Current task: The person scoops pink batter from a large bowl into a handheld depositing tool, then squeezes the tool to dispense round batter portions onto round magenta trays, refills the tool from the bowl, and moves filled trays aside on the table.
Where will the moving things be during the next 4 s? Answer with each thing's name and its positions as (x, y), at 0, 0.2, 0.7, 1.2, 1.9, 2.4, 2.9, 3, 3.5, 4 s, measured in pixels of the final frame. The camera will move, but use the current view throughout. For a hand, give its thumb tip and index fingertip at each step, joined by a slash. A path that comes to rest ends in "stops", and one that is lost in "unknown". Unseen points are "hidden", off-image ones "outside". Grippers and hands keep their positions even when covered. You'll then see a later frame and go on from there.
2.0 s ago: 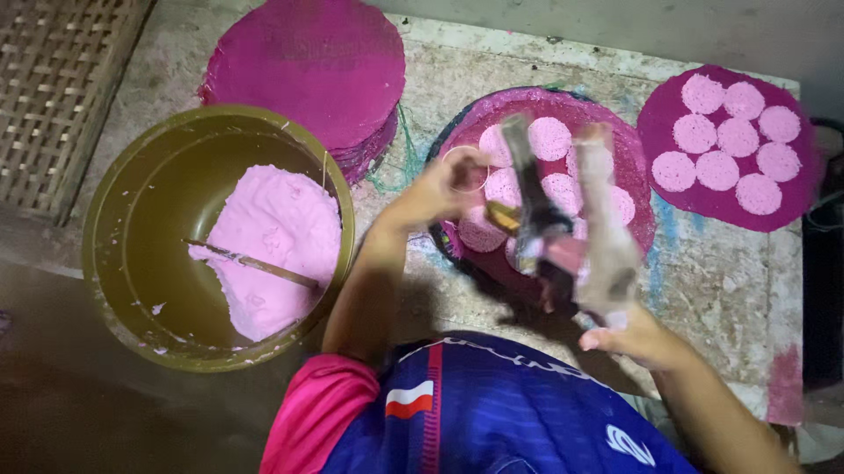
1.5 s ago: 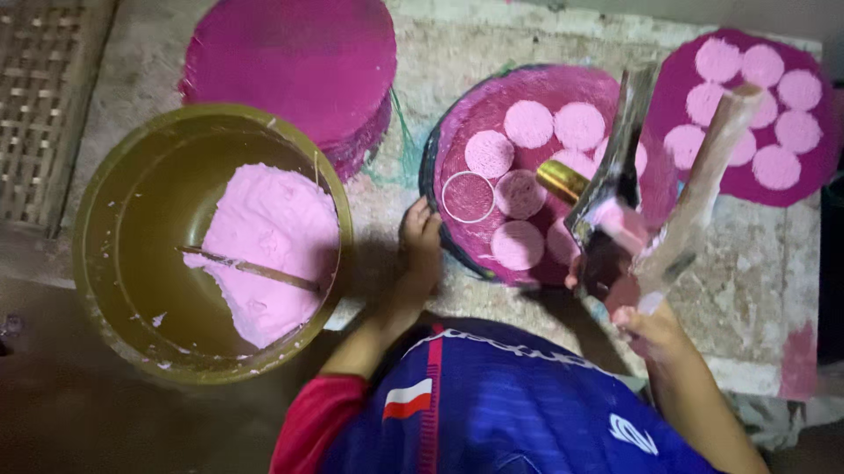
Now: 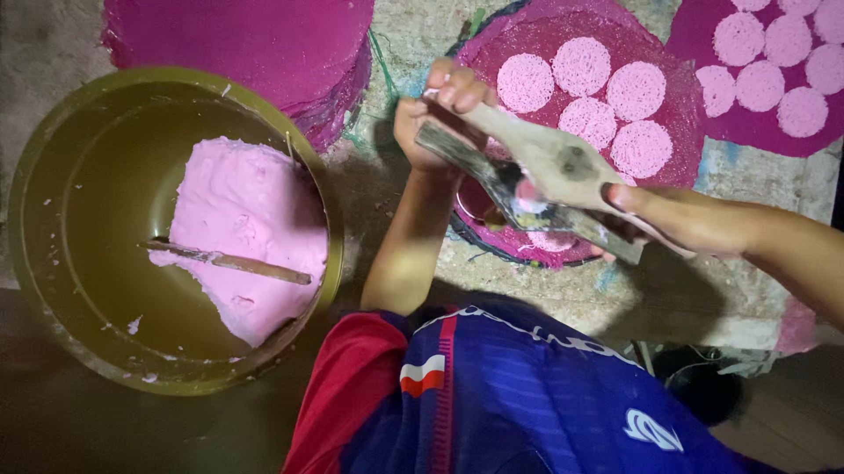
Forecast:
wooden batter press with brass nozzle: (543, 178) (513, 170) (523, 161) (506, 169) (501, 152) (684, 181) (355, 53) (317, 65) (321, 112) (321, 112)
white ring mold: (477, 198) (477, 198) (477, 198) (477, 198) (477, 198) (494, 209) (407, 271) (394, 275) (394, 299) hidden
round magenta mesh sheet: (580, 132) (580, 132) (580, 132) (580, 132) (580, 132) (580, 132) (580, 132) (580, 132) (580, 132) (558, 164)
left hand: (424, 101)/(434, 86) (391, 88)/(399, 87) (420, 74)/(429, 82) (402, 84)/(415, 88) (390, 57)/(425, 44) (503, 232)/(472, 171) (426, 288)/(380, 242) (416, 295)/(370, 252) (429, 258)/(423, 231) (481, 196)/(474, 155)
right hand: (613, 197)/(602, 226) (568, 185)/(574, 230) (564, 185)/(580, 210) (551, 193)/(566, 233) (567, 207)/(538, 181) (734, 282)/(658, 211) (381, 140)/(410, 93) (325, 138)/(371, 94) (594, 144)/(620, 112) (693, 168)/(721, 148)

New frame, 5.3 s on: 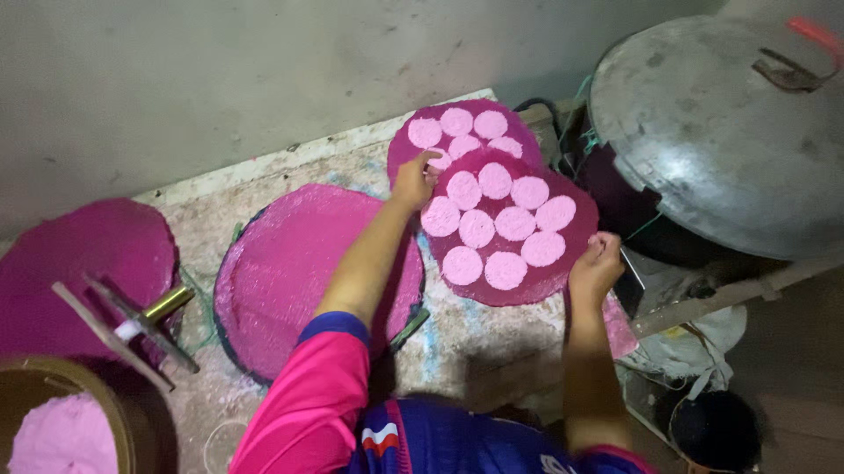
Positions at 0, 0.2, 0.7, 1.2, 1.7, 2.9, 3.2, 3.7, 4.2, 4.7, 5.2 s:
wooden batter press with brass nozzle: (129, 328) (129, 328) (129, 328) (144, 307) (189, 236) (294, 306) (307, 290) (304, 301) (299, 282) (338, 245) (379, 237)
white ring mold: (227, 446) (227, 446) (227, 446) (227, 446) (238, 409) (230, 351) (230, 351) (230, 351) (230, 351) (281, 328) (256, 282)
left hand: (437, 171)/(449, 144) (430, 169)/(431, 137) (243, 398)/(242, 395) (168, 468)/(138, 466) (203, 421)/(197, 419) (104, 332)/(138, 332) (129, 309)/(156, 316) (128, 316)/(154, 321) (121, 302)/(146, 306) (300, 355)/(248, 304) (290, 320)/(230, 246)
right hand: (598, 225)/(598, 220) (600, 248)/(609, 246) (331, 306)/(332, 299) (70, 388)/(100, 306) (113, 330)/(126, 298) (249, 326)/(304, 333) (262, 313)/(309, 305) (257, 319)/(290, 318) (261, 301)/(297, 295) (303, 297)/(318, 295) (351, 314)/(370, 306)

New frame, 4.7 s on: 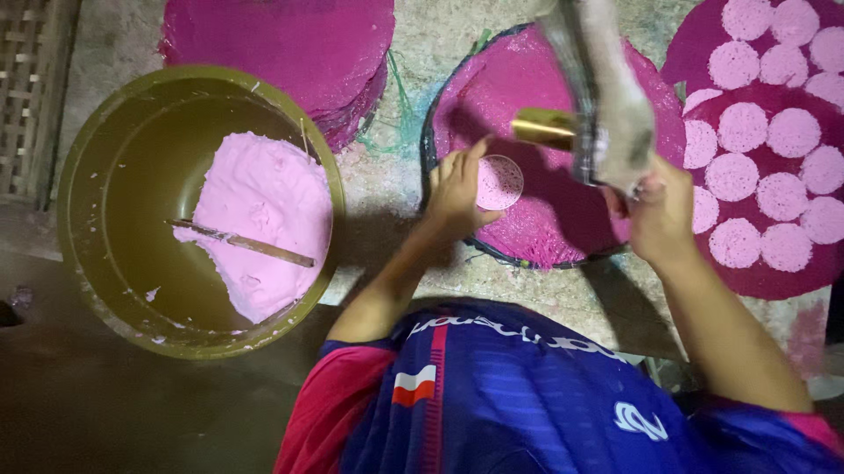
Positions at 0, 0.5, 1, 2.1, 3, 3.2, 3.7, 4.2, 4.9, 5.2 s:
wooden batter press with brass nozzle: (604, 121) (665, 141) (454, 403) (86, 262) (57, 275) (84, 258) (209, 241) (128, 192) (192, 210) (230, 229)
white ring mold: (496, 182) (513, 123) (490, 108) stops
wooden spatula stick: (244, 242) (244, 242) (244, 242) hidden (285, 224) (263, 201) (289, 208) (269, 231) (285, 187) (323, 205)
left hand: (500, 218)/(480, 139) (561, 189)/(573, 70) (459, 380)/(481, 358) (144, 253)/(122, 245) (114, 261)/(62, 253) (146, 243)/(73, 224) (230, 239)/(201, 203) (180, 213)/(96, 178) (205, 206)/(135, 164) (251, 239)/(231, 195)
right hand: (655, 184)/(608, 178) (671, 227)/(649, 218) (549, 407)/(526, 326) (231, 193)/(238, 183) (274, 245)/(277, 236) (270, 194)/(271, 195) (244, 256)/(216, 244) (271, 251)/(231, 230) (259, 206)/(287, 198) (257, 261)/(237, 240)

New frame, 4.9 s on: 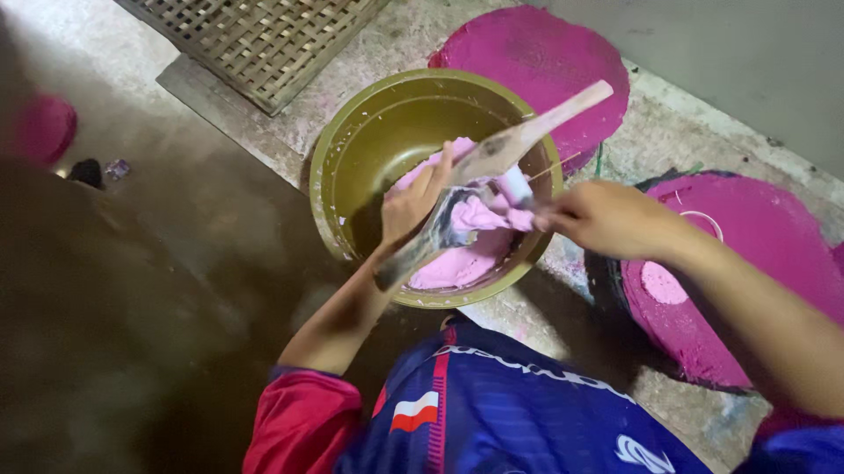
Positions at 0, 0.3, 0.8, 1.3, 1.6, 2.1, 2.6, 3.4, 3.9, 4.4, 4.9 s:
wooden batter press with brass nozzle: (462, 198) (459, 225) (462, 227) (420, 160) (423, 159) (420, 155) (600, 331) (786, 380) outside outside outside
white ring mold: (698, 232) (698, 232) (698, 232) (698, 232) (698, 232) (698, 232) (698, 232) (698, 232) (698, 232) (698, 232) (672, 298)
wooden spatula stick: (527, 217) (556, 246) (543, 253) (476, 231) (487, 208) (485, 175) (408, 270) stops
round magenta mesh sheet: (736, 276) (736, 276) (736, 276) (736, 276) (736, 276) (736, 276) (736, 276) (736, 276) (718, 293) (729, 296) (733, 296)
black-rimmed round turntable tray: (720, 280) (720, 280) (720, 280) (720, 280) (720, 280) (720, 280) (720, 280) (720, 280) (705, 297) (718, 301) (732, 300)
left hand: (462, 199)/(434, 144) (461, 241)/(464, 200) (469, 255)/(474, 190) (443, 184)/(411, 138) (437, 189)/(414, 148) (423, 215)/(435, 196) (572, 341)/(568, 310) (716, 236)/(712, 194) (618, 255)/(618, 234) (626, 315)/(630, 258) (652, 326)/(682, 262)
right hand: (538, 223)/(547, 228) (510, 263)/(497, 239) (494, 256)/(494, 244) (495, 250)/(480, 218) (500, 229)/(486, 204) (484, 191)/(471, 151) (680, 399)/(720, 385) outside/(743, 411) (823, 462)/(800, 398) (812, 460)/(782, 393) outside/(798, 435)

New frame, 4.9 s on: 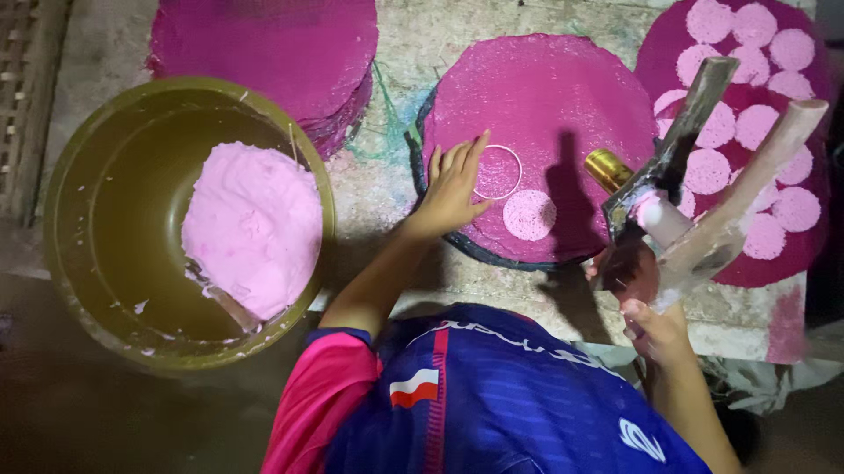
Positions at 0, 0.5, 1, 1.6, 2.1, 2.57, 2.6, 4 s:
wooden batter press with brass nozzle: (659, 217) (540, 218) (545, 143) (528, 131) (508, 127) (521, 123) (523, 123) (695, 180)
left hand: (493, 205)/(482, 133) (456, 116)/(519, 83) (447, 77)/(454, 57) (441, 68)/(450, 68) (422, 52)/(431, 58) (434, 48)/(448, 49) (434, 48)/(449, 49) (493, 164)/(500, 151)
right hand: (627, 308)/(613, 250) (603, 253)/(558, 271) (600, 163)/(604, 206) (570, 154)/(590, 197) (545, 157)/(552, 189) (562, 147)/(575, 184) (563, 148)/(574, 185) (712, 252)/(660, 221)

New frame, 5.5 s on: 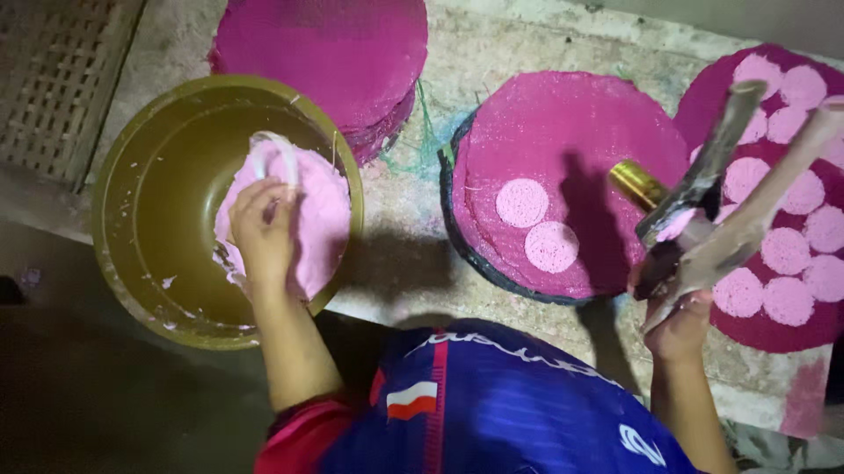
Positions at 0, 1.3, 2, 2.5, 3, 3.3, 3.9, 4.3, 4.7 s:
wooden batter press with brass nozzle: (696, 224) (685, 241) (540, 217) (488, 160) (509, 153) (487, 153) (505, 150) (521, 142) (565, 125)
white ring mold: (274, 163) (495, 188) stops
left hand: (297, 195)/(295, 188) (459, 209)/(452, 174) (432, 118)/(498, 101) (381, 93)/(411, 112) (413, 85)/(433, 112) (391, 81)/(411, 107) (413, 77)/(428, 97) (448, 93)/(493, 105) (468, 186)/(447, 136)
right hand: (709, 303)/(666, 260) (699, 313)/(653, 271) (590, 237)/(569, 275) (524, 178)/(542, 196) (540, 174)/(567, 185) (514, 173)/(538, 188) (531, 161)/(554, 181) (550, 162)/(554, 164) (591, 160)/(585, 182)

